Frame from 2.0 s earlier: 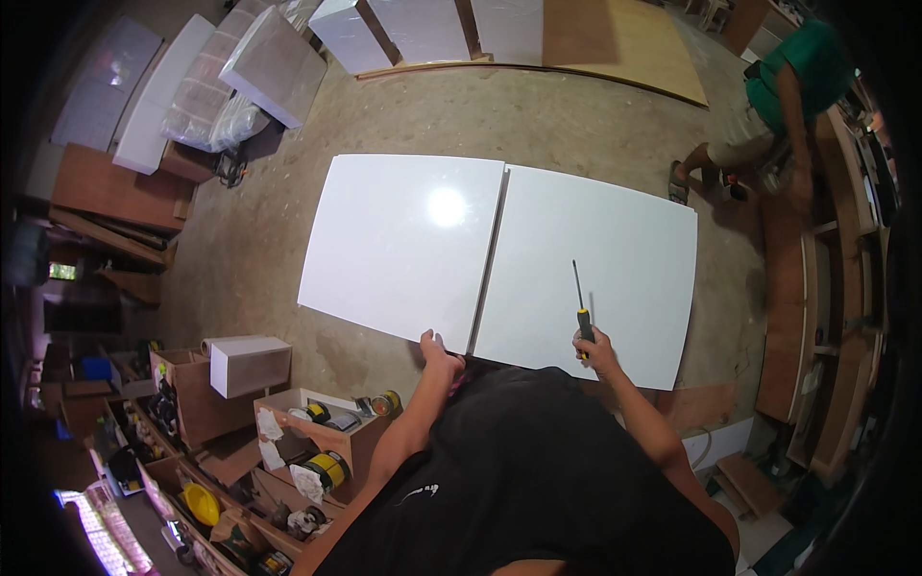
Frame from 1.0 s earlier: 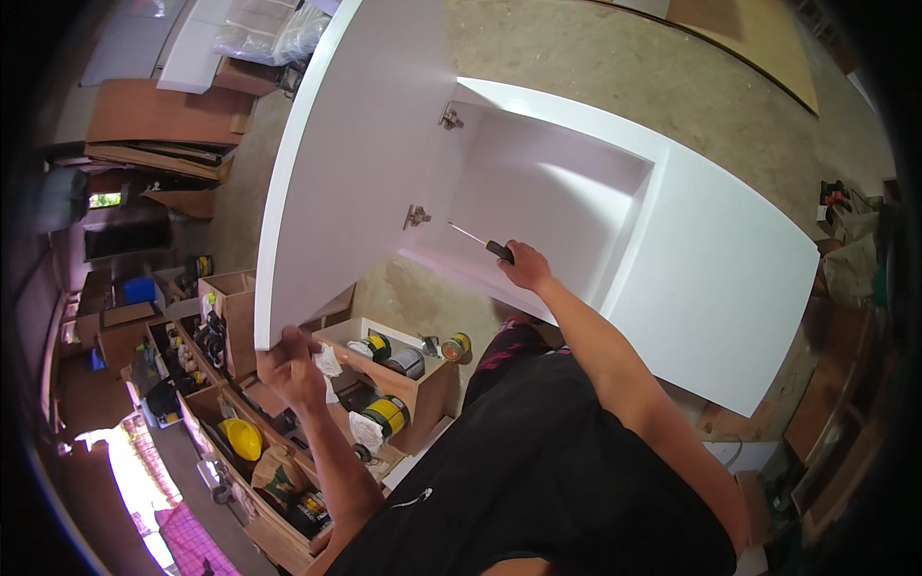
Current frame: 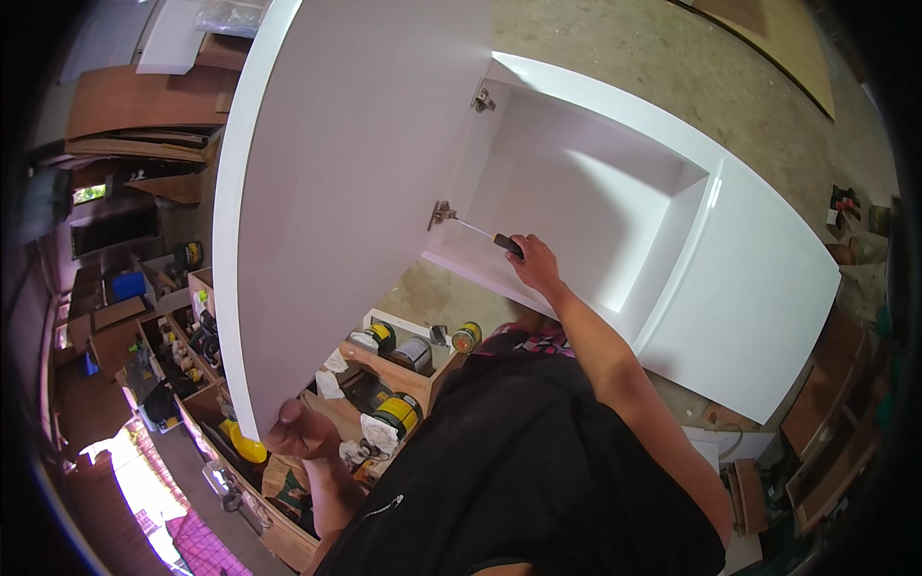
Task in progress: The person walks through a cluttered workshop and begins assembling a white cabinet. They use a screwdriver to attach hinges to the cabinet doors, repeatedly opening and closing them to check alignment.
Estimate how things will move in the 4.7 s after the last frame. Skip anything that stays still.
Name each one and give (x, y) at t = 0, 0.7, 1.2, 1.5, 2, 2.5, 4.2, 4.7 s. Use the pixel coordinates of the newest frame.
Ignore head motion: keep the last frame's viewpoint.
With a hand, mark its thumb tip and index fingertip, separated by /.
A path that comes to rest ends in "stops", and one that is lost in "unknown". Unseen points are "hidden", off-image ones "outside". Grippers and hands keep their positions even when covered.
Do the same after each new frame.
black and yellow screwdriver: (496, 238) (494, 236) (496, 231) (493, 238) (505, 253) (740, 334) (580, 311) (587, 333)
glossy white cabinet door: (346, 187) (339, 189) (336, 185) (332, 185) (361, 155) (582, 201) stops
left hand: (278, 411)/(262, 385) (280, 416)/(275, 396) (283, 421)/(271, 402) (286, 422)/(278, 401) (309, 416)/(287, 395) (616, 398)/(644, 385) (574, 337)/(578, 326) (583, 359)/(582, 348)
right hand: (510, 255)/(514, 241) (505, 249)/(507, 240) (509, 239)/(517, 235) (506, 234)/(510, 248) (518, 244)/(520, 272) (749, 345)/(725, 356) (600, 381)/(596, 362) (667, 362)/(643, 351)

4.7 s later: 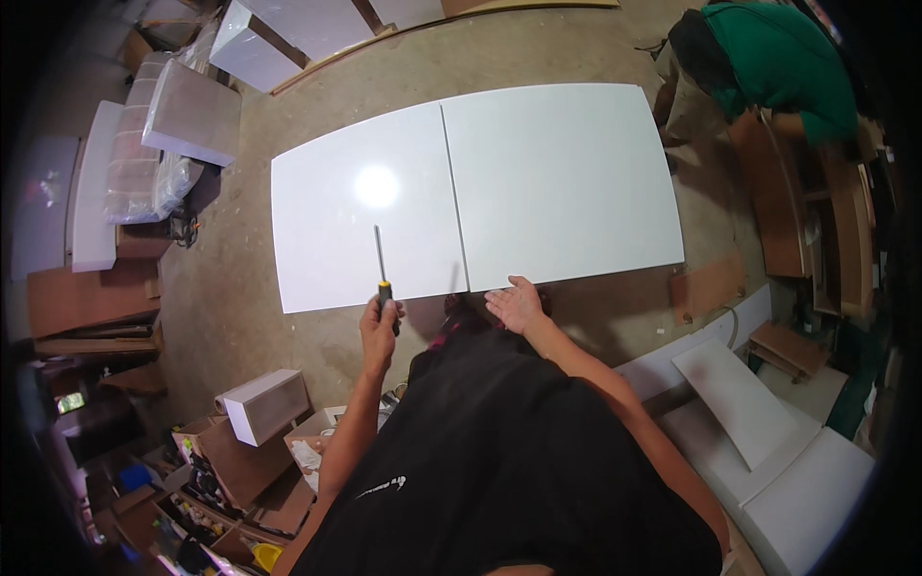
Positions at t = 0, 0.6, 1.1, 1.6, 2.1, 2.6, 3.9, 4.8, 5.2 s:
black and yellow screwdriver: (383, 282) (385, 298) (371, 268) (369, 271) (359, 258) (384, 245) (603, 153) (605, 141) (606, 141)
glossy white cabinet door: (565, 183) (565, 183) (565, 183) (565, 183) (569, 187) (572, 170) (768, 163) (777, 167) (780, 168)
left hand: (391, 302)/(394, 298) (391, 318)/(393, 312) (373, 287)/(376, 282) (369, 290)/(372, 288) (361, 277)/(365, 272) (383, 266)/(388, 261) (595, 159)/(593, 156) (599, 147)/(599, 144) (599, 148)/(599, 143)
right hand: (512, 276)/(499, 287) (511, 260)/(492, 284) (518, 262)/(499, 278) (528, 271)/(507, 280) (529, 268)/(508, 273) (546, 286)/(538, 279) (857, 209)/(867, 205) (862, 223)/(876, 226) (866, 231)/(879, 232)

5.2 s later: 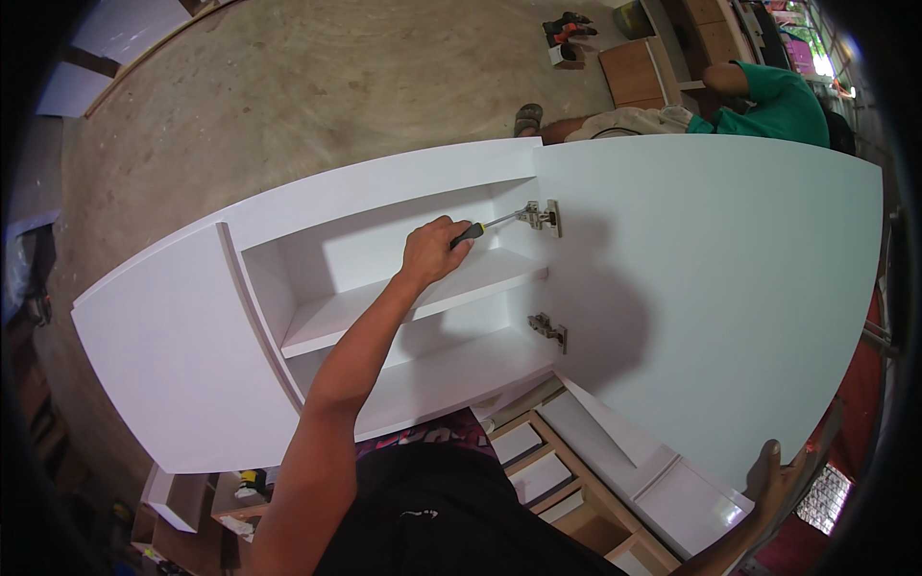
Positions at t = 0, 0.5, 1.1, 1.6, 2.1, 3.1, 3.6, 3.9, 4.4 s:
black and yellow screwdriver: (480, 229) (483, 229) (483, 218) (486, 224) (482, 218) (492, 338) (500, 339) stops
left hand: (469, 243)/(470, 230) (471, 244)/(471, 230) (470, 233)/(473, 219) (474, 233)/(469, 225) (476, 226)/(464, 221) (484, 351)/(485, 332) (491, 352)/(493, 335) stops
right hand: (779, 447)/(794, 429) (779, 450)/(796, 430) (779, 454)/(798, 434) (777, 457)/(803, 434) (775, 468)/(793, 447) (780, 446)/(797, 422) (783, 441)/(799, 412) (787, 435)/(803, 408) (786, 443)/(802, 415)

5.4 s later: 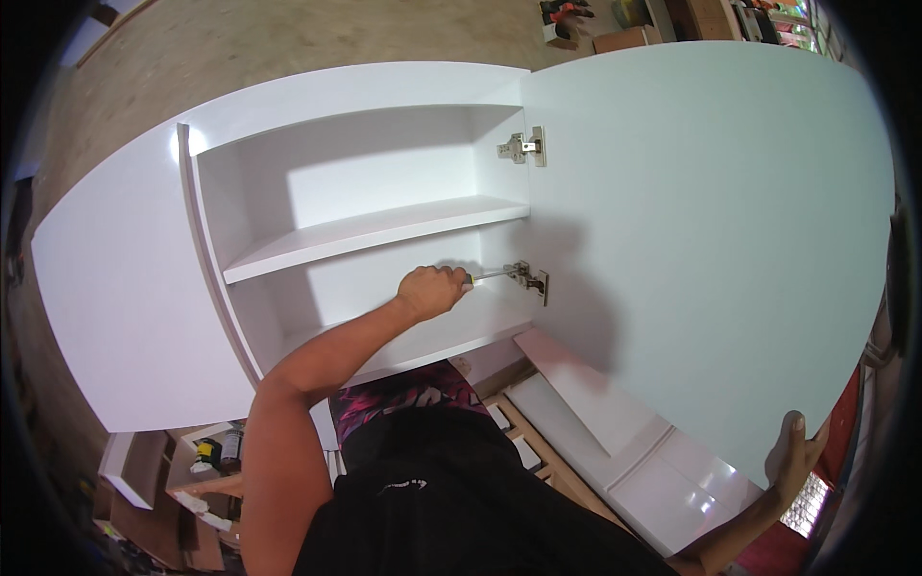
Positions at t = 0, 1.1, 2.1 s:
black and yellow screwdriver: (470, 279) (470, 285) (303, 466)
glossy white cabinet door: (713, 230) (702, 237) outside
left hand: (466, 289)/(455, 277) (467, 297)/(464, 287) (308, 474)/(318, 465)
right hand: (804, 418)/(819, 394) (800, 433)/(818, 407) outside

